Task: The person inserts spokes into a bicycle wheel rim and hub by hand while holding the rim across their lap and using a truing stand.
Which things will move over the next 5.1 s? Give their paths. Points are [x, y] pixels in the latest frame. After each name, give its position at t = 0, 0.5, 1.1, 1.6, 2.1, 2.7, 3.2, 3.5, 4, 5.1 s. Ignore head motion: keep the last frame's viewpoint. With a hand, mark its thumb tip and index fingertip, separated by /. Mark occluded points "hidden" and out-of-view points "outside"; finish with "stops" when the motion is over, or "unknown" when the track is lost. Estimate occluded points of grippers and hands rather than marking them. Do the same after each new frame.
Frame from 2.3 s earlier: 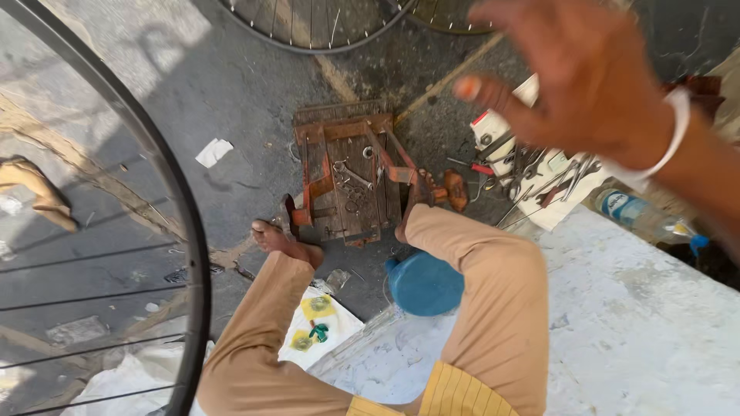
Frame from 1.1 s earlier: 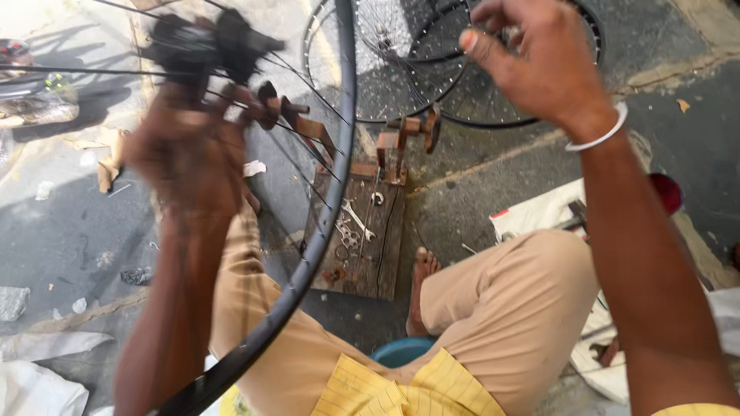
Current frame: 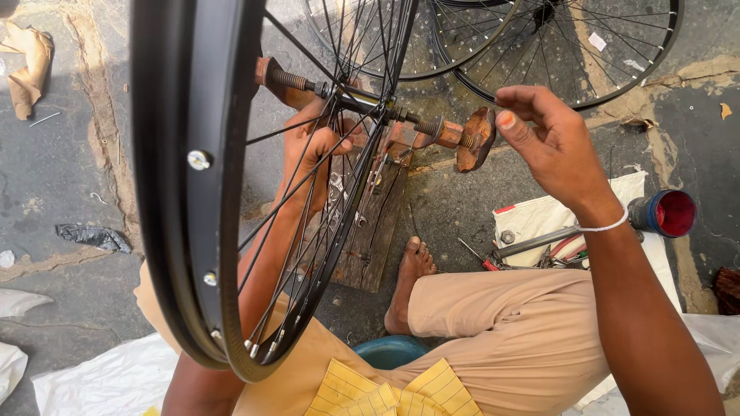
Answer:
black spoked bicycle wheel: [283, 144] [287, 149] [316, 155] [363, 176] [337, 140] [352, 135] [352, 135] [352, 135] [352, 135] [387, 184]
rusty truing stand with wooden base: [364, 202] [355, 198] [365, 199] [453, 155] [453, 155] [375, 200] [379, 207] [377, 207] [373, 202] [389, 218]
left hand: [296, 115]/[300, 105] [280, 83]/[277, 77] [282, 88]/[274, 82] [283, 81]/[271, 75] [269, 70]/[251, 68] outside [323, 88]/[298, 13] outside/[279, 10] [284, 2]/[271, 15] [265, 14]/[288, 43]
right hand: [501, 123]/[502, 95] [471, 175]/[467, 95] [513, 114]/[486, 123] [463, 206]/[451, 197] [476, 209]/[463, 206] [480, 95]/[475, 102] [510, 75]/[502, 112] [461, 133]/[471, 119] [463, 138]/[475, 110] outside

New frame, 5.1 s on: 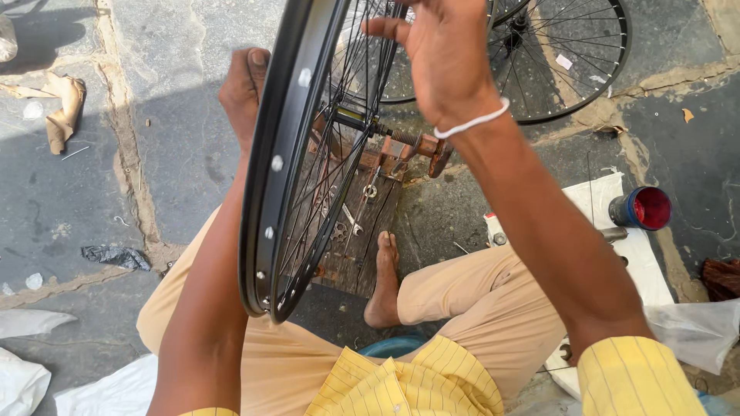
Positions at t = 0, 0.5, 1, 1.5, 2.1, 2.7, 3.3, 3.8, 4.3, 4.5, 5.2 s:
black spoked bicycle wheel: [324, 133] [299, 144] stops
rusty truing stand with wooden base: [356, 208] [339, 200] [349, 209] [348, 221] [342, 213] [347, 213] [342, 207] [346, 206] [323, 200] stops
round metal spoke wrench: [370, 192] [370, 192] [370, 192] [370, 192] [370, 192] [370, 192] [370, 192] [370, 192] [370, 192] [372, 205] [320, 232]
left hand: [260, 53]/[277, 76] [255, 29]/[262, 56] [258, 46]/[271, 59] [284, 62]/[276, 84] [258, 51]/[277, 77] [259, 54]/[278, 67] [254, 52]/[274, 67] [263, 49]/[285, 60] [279, 109]/[267, 94] [268, 198]/[262, 193] [297, 198]/[289, 192]
right hand: outside [392, 198]/[394, 176] [442, 123]/[439, 142] [430, 143]/[436, 132] [423, 140]/[433, 120] [422, 146]/[438, 127] [421, 146]/[439, 127] [474, 97]/[447, 122] [375, 221]/[373, 205] [381, 221]/[385, 208] [356, 250]/[361, 238]

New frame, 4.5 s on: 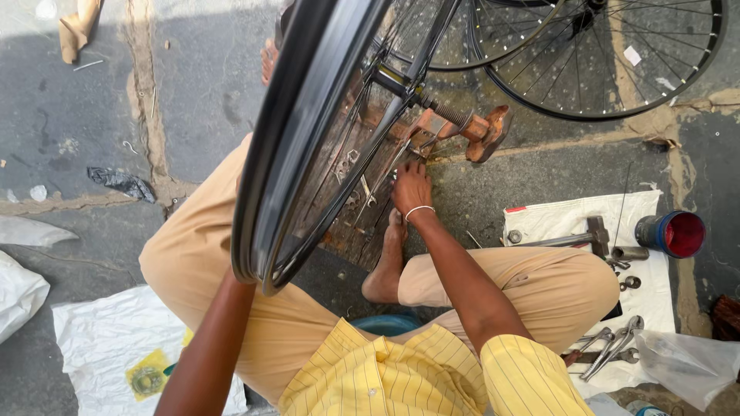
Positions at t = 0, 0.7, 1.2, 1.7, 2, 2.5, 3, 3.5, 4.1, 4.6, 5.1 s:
black spoked bicycle wheel: [341, 116] [341, 116] [341, 116] [341, 116] [341, 116] [337, 130] [351, 103] [349, 84] [400, 3] outside outside
round metal spoke wrench: [395, 174] [315, 253] [298, 276] [304, 255] [301, 267] [290, 263] [285, 256] [301, 234] [318, 212] hidden hidden
left hand: [280, 154]/[273, 146] [310, 153]/[301, 145] [311, 156]/[302, 149] [312, 160]/[303, 154] [311, 159]/[302, 154] [311, 163]/[303, 158] [302, 184]/[297, 180] [301, 270]/[251, 215] [320, 237]/[269, 160] [302, 200]/[249, 125] [294, 190]/[267, 129]
right hand: [395, 185]/[402, 171] [370, 219]/[377, 206] [374, 224]/[382, 211] [326, 247]/[337, 239] [300, 261]/[319, 258] [308, 242]/[323, 244] [347, 232]/[356, 215] [310, 265]/[276, 213] [299, 196]/[332, 177] [301, 147]/[303, 112] [299, 170]/[290, 78]

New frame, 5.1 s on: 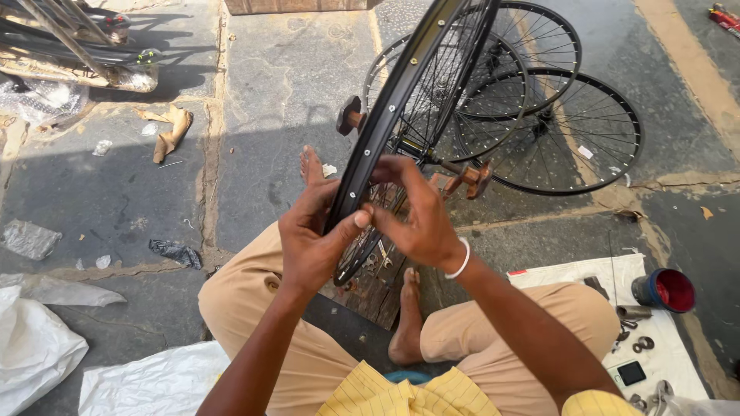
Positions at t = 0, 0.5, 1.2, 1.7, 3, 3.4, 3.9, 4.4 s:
black spoked bicycle wheel: [416, 121] [401, 164] [412, 153] [418, 147] [428, 112] [432, 104] [431, 111] [425, 115]
rusty truing stand with wooden base: [379, 266] [379, 266] [407, 247] [405, 243] stops
round metal spoke wrench: hidden hidden [516, 137] [510, 143] [387, 186] [409, 161] [418, 156] [428, 151]
left hand: [367, 214]/[358, 186] [369, 229]/[348, 176] [361, 270]/[352, 241] [362, 277]/[353, 247] [377, 221]/[351, 167] [389, 185]/[355, 116] [382, 208]/[363, 160] [381, 211]/[341, 133]
right hand: [370, 209]/[376, 163] [362, 204]/[369, 190] [509, 139]/[510, 147] [504, 146]/[502, 152] [377, 197]/[380, 172] [403, 166]/[408, 144] [382, 173]/[394, 164] [419, 167]/[436, 149]

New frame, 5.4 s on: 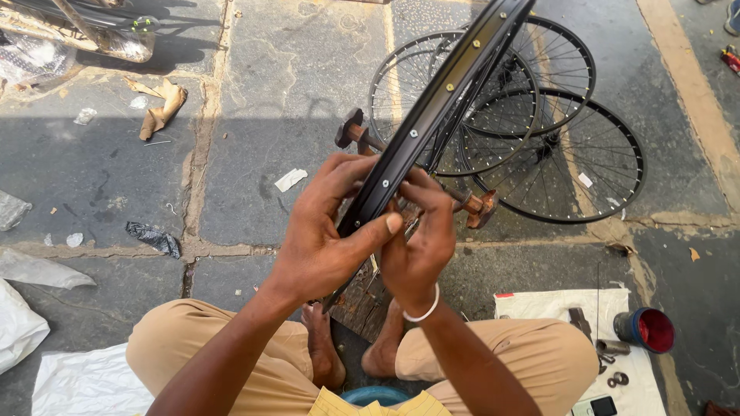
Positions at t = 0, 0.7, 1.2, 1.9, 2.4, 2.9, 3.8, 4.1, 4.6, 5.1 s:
black spoked bicycle wheel: [434, 127] [382, 189] [381, 193] [375, 195] [375, 194] [379, 193] [406, 184] [426, 163] [436, 133] [434, 132]
left hand: [401, 219]/[391, 148] [278, 272]/[284, 267] [340, 300]/[331, 293] [340, 291]/[332, 293] [336, 288]/[325, 279] [343, 290]/[333, 285] [348, 298]/[320, 254] [367, 284]/[346, 240] [378, 261]/[360, 201] [381, 253]/[366, 191]
right hand: [387, 210]/[404, 186] [375, 256]/[395, 274] [372, 247]/[392, 269] [371, 249]/[390, 271] [372, 248]/[390, 270] [372, 248]/[391, 271] [349, 273]/[351, 253] [365, 259]/[360, 232] [382, 239]/[388, 196] [375, 241]/[376, 217]

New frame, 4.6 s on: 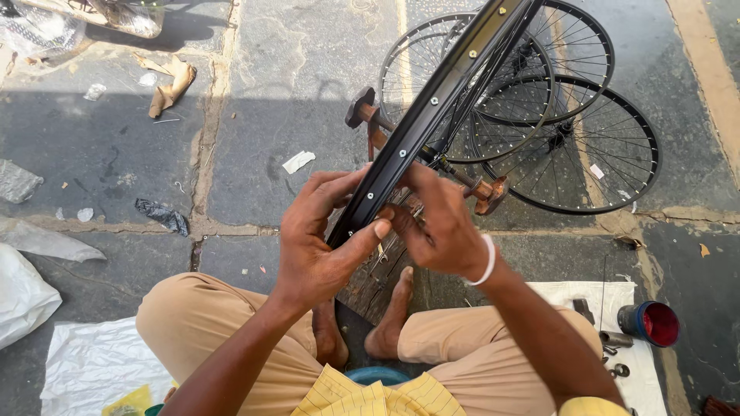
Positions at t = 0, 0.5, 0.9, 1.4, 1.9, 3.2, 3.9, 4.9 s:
black spoked bicycle wheel: [439, 116] [438, 113] [440, 110] [432, 128] [441, 111] [443, 113] [448, 111] [440, 122]
round metal spoke wrench: hidden [396, 237] [422, 202] [452, 162] hidden hidden hidden hidden
left hand: [382, 226]/[366, 169] [385, 217]/[372, 160] [388, 213]/[365, 169] [386, 245]/[365, 156] [387, 216]/[367, 177] [392, 217]/[373, 187] [398, 207]/[380, 170] [433, 164]/[414, 105]
right hand: [386, 209]/[392, 167] [379, 209]/[381, 186] [364, 182]/[386, 162] [447, 179]/[454, 167] [388, 211]/[373, 168] [396, 203]/[383, 179] [396, 187]/[396, 161] [420, 115]/[444, 118]

